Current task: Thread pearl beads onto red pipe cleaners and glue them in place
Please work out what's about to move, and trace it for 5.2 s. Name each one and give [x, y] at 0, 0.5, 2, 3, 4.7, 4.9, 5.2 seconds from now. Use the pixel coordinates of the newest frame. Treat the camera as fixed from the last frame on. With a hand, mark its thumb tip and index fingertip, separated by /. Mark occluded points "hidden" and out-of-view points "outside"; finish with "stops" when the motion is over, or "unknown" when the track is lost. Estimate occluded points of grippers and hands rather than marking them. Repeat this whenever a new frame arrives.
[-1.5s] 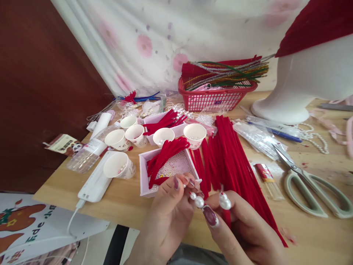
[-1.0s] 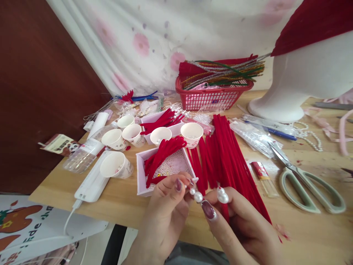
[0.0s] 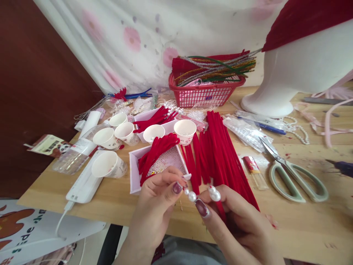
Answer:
red pipe cleaners tipped with pearls: [212, 202] [212, 202] [207, 190] [193, 198] [193, 205] [195, 211] [196, 216]
blue hot glue gun: [345, 169] [345, 169] [345, 169] [345, 169] hidden [285, 235] [279, 231]
left hand: [183, 183]/[181, 186] [184, 181]/[184, 188] [199, 184]/[195, 167] [194, 181]/[193, 183] [190, 200]/[201, 204] [183, 200]/[200, 208] [181, 201]/[203, 214]
right hand: [200, 204]/[195, 212] [200, 201]/[200, 218] [209, 193]/[205, 177] [266, 196]/[277, 200] unknown

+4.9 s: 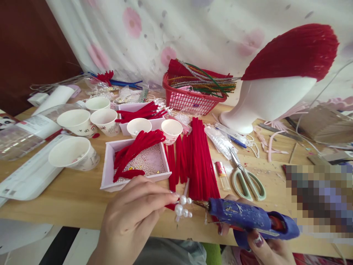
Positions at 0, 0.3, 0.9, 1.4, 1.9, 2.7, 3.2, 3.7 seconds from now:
red pipe cleaners tipped with pearls: [174, 206] [174, 210] [171, 204] [169, 197] [168, 199] stops
blue hot glue gun: [249, 219] [246, 218] [243, 217] [241, 215] [240, 214] stops
left hand: [162, 196]/[180, 203] [160, 196]/[181, 208] [164, 193]/[177, 202] [168, 191]/[173, 195] [163, 192]/[173, 197] [159, 193]/[172, 199] stops
right hand: [244, 232]/[229, 239] [243, 229]/[225, 222] [239, 227]/[225, 222] [245, 231]/[224, 237] [250, 226]/[225, 236] [248, 232]/[222, 235] [246, 226]/[238, 243] [244, 231]/[223, 223]

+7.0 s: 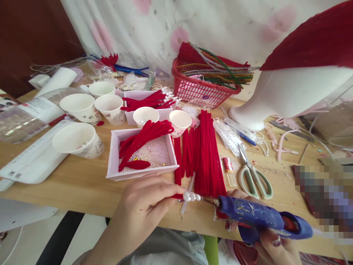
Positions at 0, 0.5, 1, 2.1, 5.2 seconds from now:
red pipe cleaners tipped with pearls: [180, 197] [181, 199] [183, 204] [189, 191] hidden
blue hot glue gun: hidden hidden [288, 206] outside outside
left hand: [172, 190]/[186, 194] [171, 191]/[187, 196] [198, 206]/[200, 208] [195, 192]/[204, 177] [158, 165]/[156, 165]

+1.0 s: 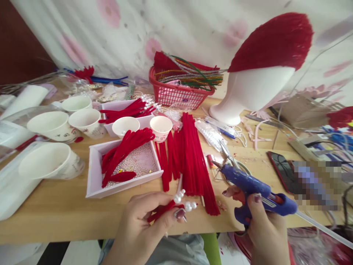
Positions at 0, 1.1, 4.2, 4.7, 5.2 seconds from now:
red pipe cleaners tipped with pearls: [167, 208] [171, 194] hidden hidden [171, 205]
blue hot glue gun: [254, 191] [272, 174] stops
left hand: [180, 208]/[183, 209] [177, 194]/[184, 178] [132, 176]/[132, 176] [132, 179]/[137, 183] [137, 183]/[139, 184]
right hand: [244, 189]/[236, 197] [211, 213]/[214, 206] unknown

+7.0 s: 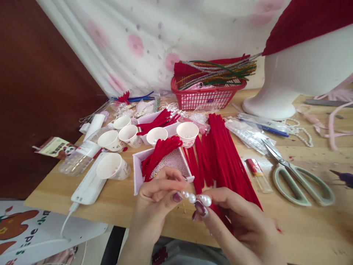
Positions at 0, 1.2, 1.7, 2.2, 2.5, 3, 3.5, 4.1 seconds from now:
red pipe cleaners tipped with pearls: [211, 208] [205, 194] [194, 177] [181, 158] [161, 97] hidden hidden hidden
left hand: [185, 191]/[183, 187] [202, 187]/[204, 177] unknown
right hand: [199, 205]/[194, 207] [199, 186]/[193, 190] unknown

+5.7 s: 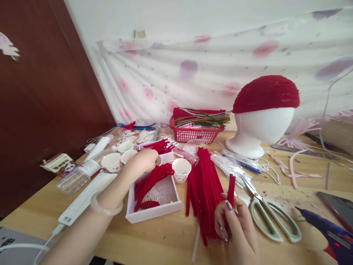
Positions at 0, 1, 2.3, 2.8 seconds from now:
pair of plain red pipe cleaners: [231, 195] [222, 203] hidden [199, 206]
left hand: [161, 154]/[160, 153] [161, 155]/[164, 154] [176, 185]/[170, 191] [179, 182]/[174, 189]
right hand: [225, 202]/[222, 201] [220, 209]/[216, 197] unknown

